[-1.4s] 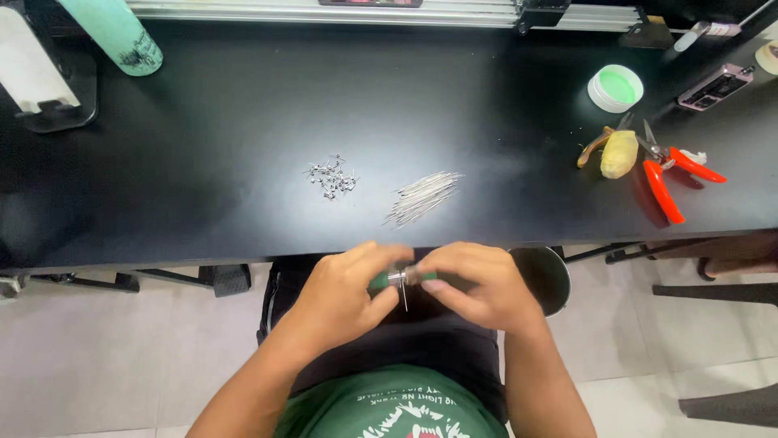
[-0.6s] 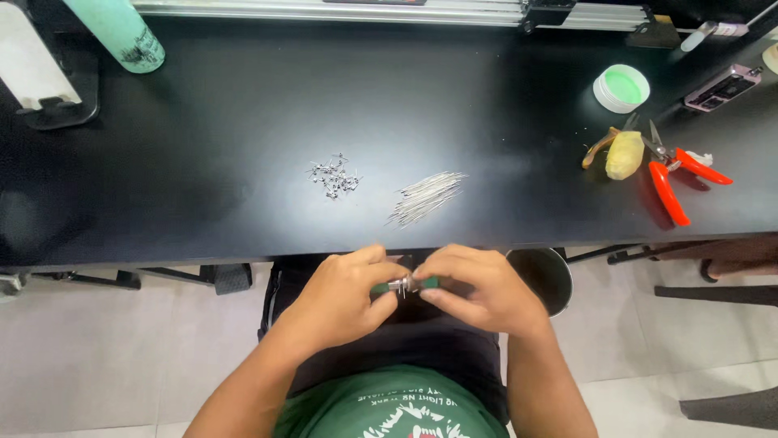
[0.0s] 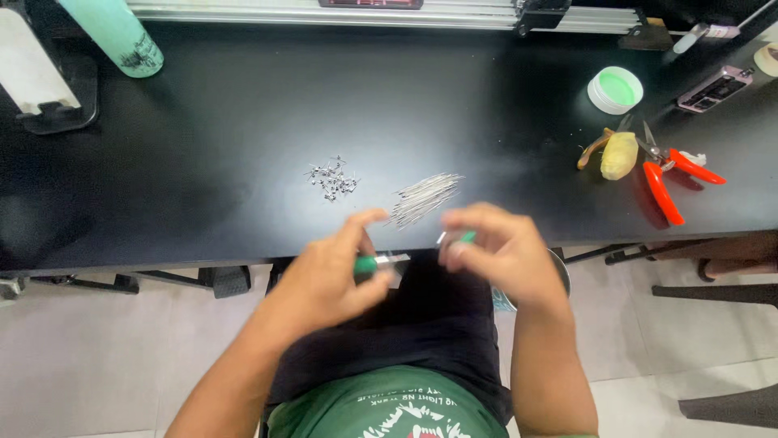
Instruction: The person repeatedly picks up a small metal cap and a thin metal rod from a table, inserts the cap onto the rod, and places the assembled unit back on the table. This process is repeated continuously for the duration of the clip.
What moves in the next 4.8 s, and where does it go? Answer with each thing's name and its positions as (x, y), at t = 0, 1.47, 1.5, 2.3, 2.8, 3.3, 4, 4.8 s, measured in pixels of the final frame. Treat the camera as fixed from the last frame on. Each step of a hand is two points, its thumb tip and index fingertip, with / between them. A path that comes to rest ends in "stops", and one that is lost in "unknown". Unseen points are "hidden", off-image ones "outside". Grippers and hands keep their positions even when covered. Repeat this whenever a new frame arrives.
green-handled tool with thin metal shaft: (371, 263) (384, 288) (384, 289) (380, 276) (392, 282) (392, 283) (383, 282) (313, 210)
green-handled tool with round metal head: (457, 238) hidden hidden (434, 266) (430, 280) (422, 280) (419, 278) hidden
thin metal rod: hidden (418, 273) (418, 273) (398, 260) (411, 265) (407, 279) (400, 280) hidden
left hand: (383, 277)/(385, 217) (397, 297)/(415, 271) (397, 298)/(416, 271) (397, 285)/(396, 261) (410, 299)/(404, 262) (394, 280)/(414, 257) (388, 289)/(410, 257) (342, 207)/(323, 176)
right hand: (446, 256)/(438, 227) (428, 248)/(432, 255) (427, 248)/(430, 256) (435, 275)/(431, 267) (439, 250)/(439, 296) (430, 258)/(444, 302) (422, 278)/(417, 274) (454, 209)/(449, 194)

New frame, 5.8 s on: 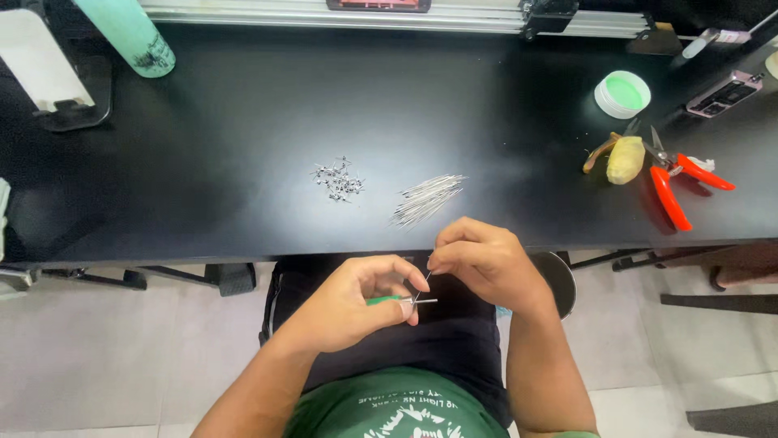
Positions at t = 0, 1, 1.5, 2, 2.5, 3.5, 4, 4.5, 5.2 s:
green-handled tool with thin metal shaft: (389, 301) (394, 291) (398, 292) (391, 289) (394, 293) (338, 247) (394, 292) (386, 277) (395, 287)
green-handled tool with round metal head: hidden (433, 288) (429, 291) (428, 284) (427, 291) hidden hidden (449, 271) (431, 286)
thin metal rod: (423, 283) (417, 313) (408, 304) (409, 279) (415, 292) hidden hidden hidden hidden
thin metal rod: hidden hidden hidden hidden hidden hidden (423, 285) (404, 263) (413, 270)
left hand: (410, 307)/(427, 290) (410, 301)/(410, 275) (396, 293)/(405, 289) (396, 291)/(420, 256) (399, 294)/(423, 249) (369, 239)/(366, 203) (412, 299)/(430, 275) (405, 285)/(407, 262) (409, 299)/(404, 265)
right hand: (433, 260)/(434, 268) (439, 291)/(439, 287) (430, 298)/(424, 286) (429, 284)/(424, 283) (434, 268)/(440, 310) (437, 200)/(441, 201) (434, 262)/(437, 267) (447, 281)/(442, 263) (445, 259)/(443, 306)

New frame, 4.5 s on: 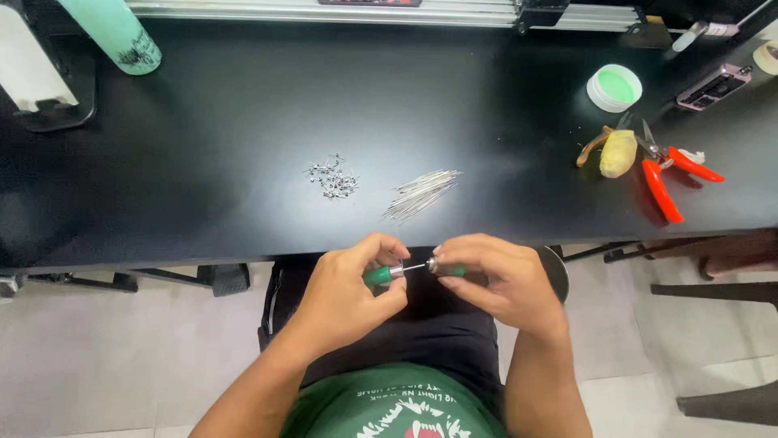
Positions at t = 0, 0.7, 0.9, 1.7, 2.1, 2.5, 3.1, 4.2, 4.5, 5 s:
green-handled tool with thin metal shaft: (382, 275) (391, 284) (396, 284) (396, 282) (391, 282) (351, 237) (354, 262) (378, 289) (379, 284) (391, 290)
green-handled tool with round metal head: (445, 268) (427, 283) (423, 282) (421, 277) (423, 280) (482, 209) hidden (442, 250) (438, 275) (431, 287)
thin metal rod: (400, 260) (409, 267) (405, 283) (404, 282) (411, 280) hidden hidden hidden hidden hidden
thin metal rod: hidden hidden hidden hidden hidden hidden hidden (403, 261) (394, 256) (416, 313)
left hand: (402, 283)/(403, 259) (405, 296)/(400, 262) (392, 280)/(406, 271) (390, 281)/(400, 276) (397, 284)/(414, 244) (366, 244)/(361, 182) (384, 258)/(387, 237) (397, 297)/(408, 265) (399, 292)/(399, 264) (407, 304)/(411, 275)
right hand: (443, 278)/(438, 260) (440, 255)/(439, 303) (432, 260)/(425, 276) (428, 259)/(417, 263) (430, 261)/(422, 293) (469, 221)/(460, 192) (438, 189)/(437, 195) (445, 260)/(429, 227) (437, 284)/(431, 268) (434, 293)/(436, 286)

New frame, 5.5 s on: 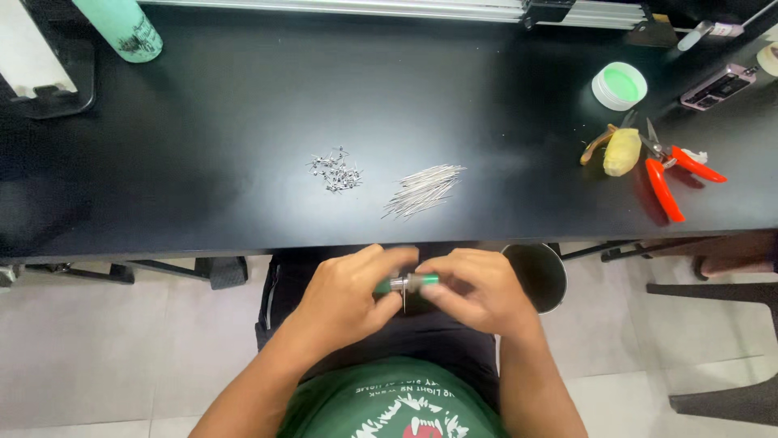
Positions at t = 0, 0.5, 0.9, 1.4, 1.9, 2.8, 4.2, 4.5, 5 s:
green-handled tool with thin metal shaft: (389, 285) (389, 285) (390, 286) (362, 239) (348, 250) (385, 274) (398, 279) (401, 279) (392, 284)
green-handled tool with round metal head: (422, 281) (424, 282) (422, 285) (479, 204) (470, 221) (452, 256) (420, 279) stops
left hand: (393, 289)/(412, 260) (392, 286)/(412, 254) (390, 289)/(413, 253) (374, 245)/(381, 190) (377, 248)/(377, 223) (406, 277)/(408, 257) (388, 278)/(400, 272) (389, 275)/(409, 266) (389, 283)/(405, 275)
right hand: (421, 284)/(422, 276) (431, 260)/(442, 299) (426, 265)/(439, 302) (466, 214)/(460, 179) (436, 185)/(439, 188) (450, 266)/(439, 240) (426, 292)/(417, 278) (433, 260)/(424, 282) (418, 292)/(414, 278)

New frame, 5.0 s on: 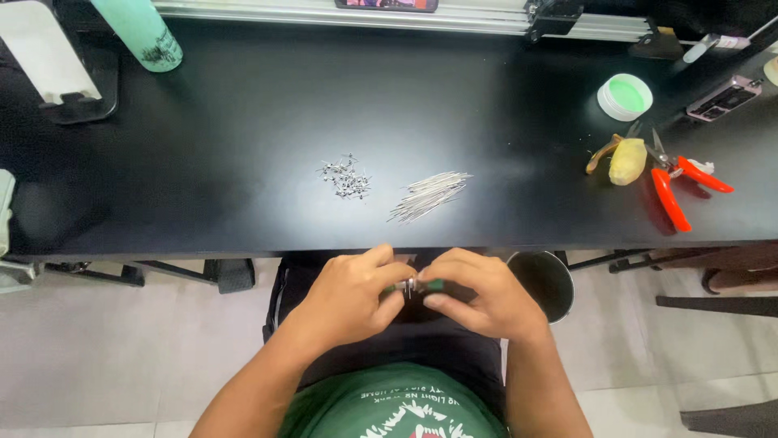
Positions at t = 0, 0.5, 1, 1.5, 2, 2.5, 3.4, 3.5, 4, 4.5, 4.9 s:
green-handled tool with thin metal shaft: (396, 287) (385, 271) (335, 210) (327, 196) (322, 198) (324, 199) (377, 273) (386, 286) (393, 298) (394, 289) (402, 299)
green-handled tool with round metal head: (428, 285) (446, 260) hidden hidden hidden hidden hidden hidden (470, 255) (448, 284) (439, 298)
thin metal rod: hidden hidden hidden hidden hidden hidden hidden (437, 268) (427, 267) (415, 259) (426, 312)
left hand: (394, 286)/(410, 278) (395, 291)/(402, 218) (363, 205)/(349, 179) (358, 189)/(335, 176) (352, 186)/(346, 185) (349, 187)/(341, 187) (402, 280)/(416, 266) (407, 294)/(425, 277) (415, 306)/(425, 289) (412, 299)/(418, 274) (413, 312)/(407, 284)
right hand: (422, 295)/(418, 281) (446, 268)/(435, 249) (446, 211)/(446, 183) (449, 196)/(444, 189) (443, 187)/(439, 181) (446, 196)/(446, 200) (458, 207)/(459, 216) (447, 244)/(450, 253) (452, 267)/(438, 235) (454, 291)/(450, 286) (446, 298)/(446, 293)

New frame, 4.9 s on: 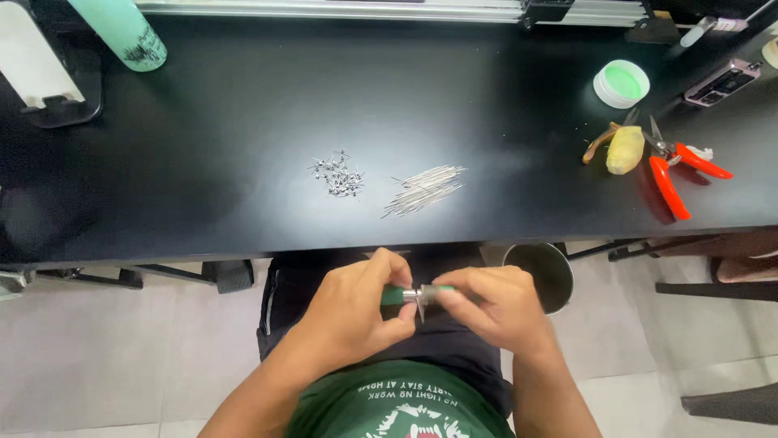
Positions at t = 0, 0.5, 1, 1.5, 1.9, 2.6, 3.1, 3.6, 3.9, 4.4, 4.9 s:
green-handled tool with thin metal shaft: (396, 296) (388, 292) (390, 292) (391, 290) (333, 222) (374, 278) (384, 296) (384, 282) (385, 289) (398, 291) (387, 289)
green-handled tool with round metal head: (434, 293) (426, 288) (425, 288) (422, 288) hidden hidden hidden (443, 275) (425, 284) (423, 290) (419, 284)
thin metal rod: (421, 308) (407, 279) (408, 289) (410, 289) hidden hidden hidden hidden hidden hidden hidden
thin metal rod: hidden hidden hidden hidden hidden hidden (422, 276) (402, 267) (408, 263) (407, 292) (403, 295)
left hand: (408, 308)/(401, 280) (395, 292)/(414, 258) (396, 295)/(415, 276) (396, 293)/(415, 248) (358, 220)/(344, 177) (395, 280)/(409, 263) (409, 303)/(419, 288) (403, 292)/(401, 268) (403, 297)/(410, 272) (395, 294)/(408, 281) (391, 292)/(405, 284)
right hand: (441, 293)/(441, 288) (427, 284)/(417, 283) (435, 264)/(436, 304) (427, 269)/(428, 308) (468, 201)/(463, 186) (438, 203)/(444, 209) (434, 256)/(429, 262) (439, 284)/(439, 273) (439, 289)/(433, 300) (426, 267)/(421, 284) (424, 304)/(416, 287)

